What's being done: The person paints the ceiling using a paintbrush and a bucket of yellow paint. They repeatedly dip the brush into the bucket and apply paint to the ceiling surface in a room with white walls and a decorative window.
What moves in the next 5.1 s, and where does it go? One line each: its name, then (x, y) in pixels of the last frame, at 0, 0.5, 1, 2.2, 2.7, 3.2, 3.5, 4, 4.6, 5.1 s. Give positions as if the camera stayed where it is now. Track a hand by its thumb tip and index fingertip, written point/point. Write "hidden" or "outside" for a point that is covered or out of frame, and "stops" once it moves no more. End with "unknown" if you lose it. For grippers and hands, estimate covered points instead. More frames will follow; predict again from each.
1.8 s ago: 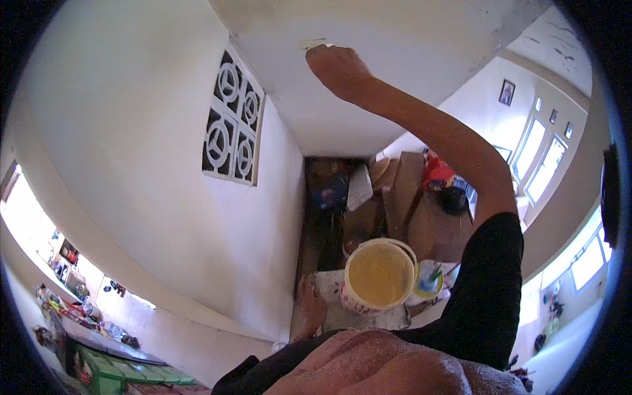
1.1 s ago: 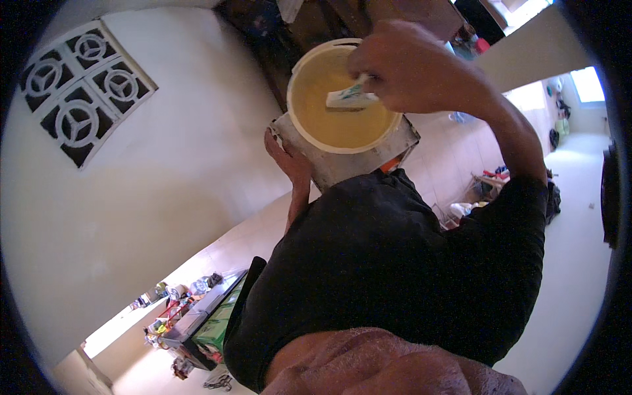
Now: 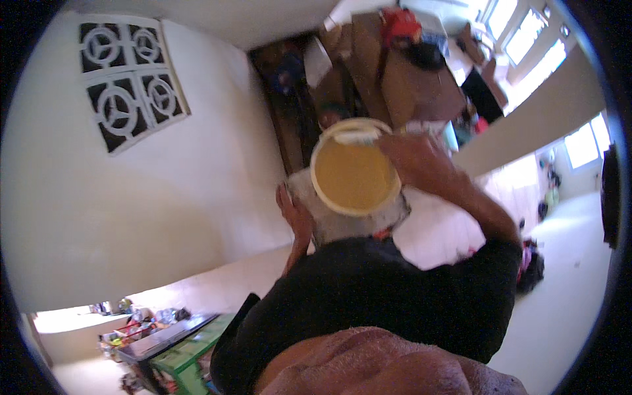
white paintbrush with green-stained handle: (363, 138) (362, 174) (376, 160) (377, 156) hidden hidden hidden hidden hidden hidden
right hand: (392, 159)/(379, 142) (384, 166)/(381, 156) (396, 160)/(394, 146) (402, 147)/(404, 142) unknown

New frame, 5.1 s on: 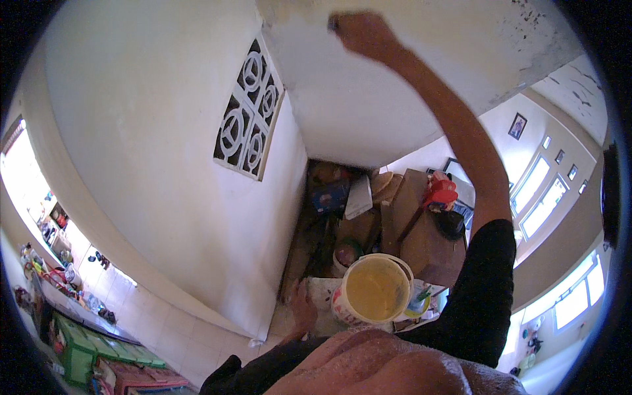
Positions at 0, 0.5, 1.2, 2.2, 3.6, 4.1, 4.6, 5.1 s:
white paintbrush with green-stained handle: (334, 23) (460, 61) (399, 275) (375, 290) (389, 298) (436, 249) hidden outside
right hand: (355, 24)/(353, 20) outside (412, 266)/(418, 260) (387, 283)/(393, 283) (404, 295)/(406, 292) (455, 251)/(456, 242) unknown

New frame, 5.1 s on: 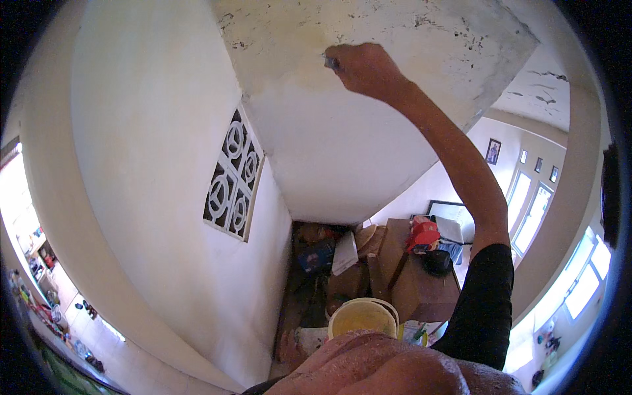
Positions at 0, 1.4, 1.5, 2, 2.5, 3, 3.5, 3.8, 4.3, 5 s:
white paintbrush with green-stained handle: (331, 62) (333, 117) (331, 69) (352, 50) (399, 214) (365, 326) (364, 328) (384, 312) (371, 321) (370, 332)
right hand: (340, 55)/(337, 47) (341, 116)/(338, 112) (335, 73)/(337, 69) (349, 45)/(346, 41) (421, 218)/(419, 208) (367, 328)/(373, 324) (373, 318)/(379, 322) (392, 322)/(393, 312) (386, 318)/(387, 314) (385, 324)/(389, 327)

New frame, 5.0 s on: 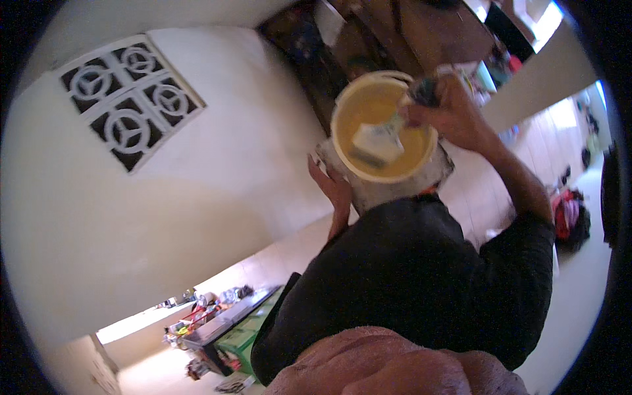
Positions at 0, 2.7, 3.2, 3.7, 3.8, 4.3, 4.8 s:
white paintbrush with green-stained handle: (391, 128) hidden hidden hidden hidden hidden (382, 117)

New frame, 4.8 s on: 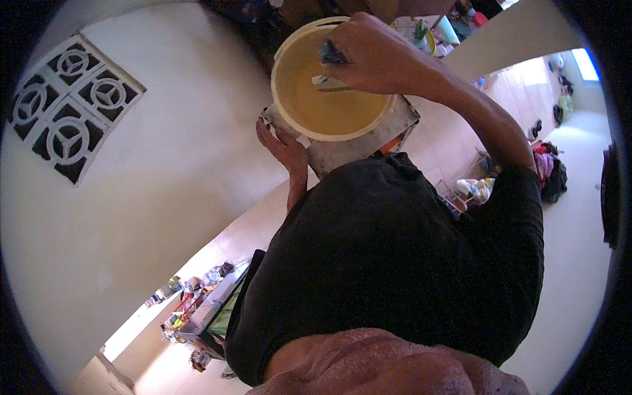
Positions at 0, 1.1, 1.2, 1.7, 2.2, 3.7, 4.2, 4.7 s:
white paintbrush with green-stained handle: (330, 69) (352, 43) (354, 62) (377, 39) hidden hidden hidden hidden
right hand: (335, 69)/(343, 54) (368, 62)/(366, 40) (369, 66)/(375, 50) (379, 44)/(379, 23) unknown

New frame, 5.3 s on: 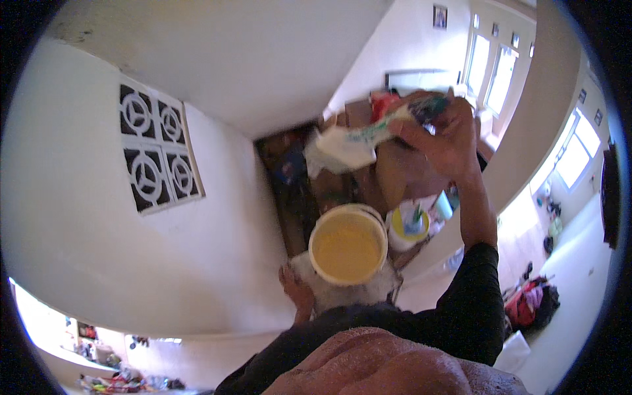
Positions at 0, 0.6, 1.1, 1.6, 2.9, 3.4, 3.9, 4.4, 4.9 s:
white paintbrush with green-stained handle: (373, 134) (344, 237) (343, 252) (361, 223) outside outside outside (314, 3) hidden
right hand: (394, 120)/(394, 110) (344, 238)/(352, 232) (350, 239)/(359, 232) (375, 228)/(375, 219) outside unknown

